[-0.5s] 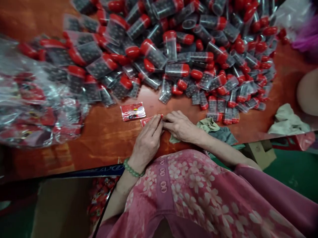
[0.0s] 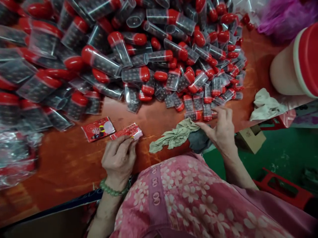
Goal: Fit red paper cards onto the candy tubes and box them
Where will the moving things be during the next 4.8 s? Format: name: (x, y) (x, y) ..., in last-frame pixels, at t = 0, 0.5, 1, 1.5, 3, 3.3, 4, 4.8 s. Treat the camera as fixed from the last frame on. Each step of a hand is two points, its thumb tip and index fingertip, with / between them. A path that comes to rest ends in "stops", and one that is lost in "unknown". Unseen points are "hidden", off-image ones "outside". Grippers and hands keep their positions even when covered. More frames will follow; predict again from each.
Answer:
red printed paper card: (127, 133) (129, 132) (131, 134) (131, 135) (142, 137) (145, 139) (143, 146) (142, 149)
clear candy tube with red cap: hidden (211, 117) (215, 115) (235, 118) (182, 129) (181, 118) (151, 140) (147, 136)
left hand: (136, 141)/(135, 139) (134, 139)/(136, 132) (131, 137)/(132, 138) (130, 138)/(131, 138) (138, 142)/(133, 141) (141, 143)/(137, 141) (145, 148)/(142, 145) (146, 157)/(145, 141)
right hand: (195, 122)/(208, 108) (202, 117)/(208, 105) (210, 114)/(211, 114) (236, 115)/(235, 117) (184, 138)/(178, 135) (184, 123)/(182, 114) (158, 141)/(150, 134) (151, 137)/(150, 128)

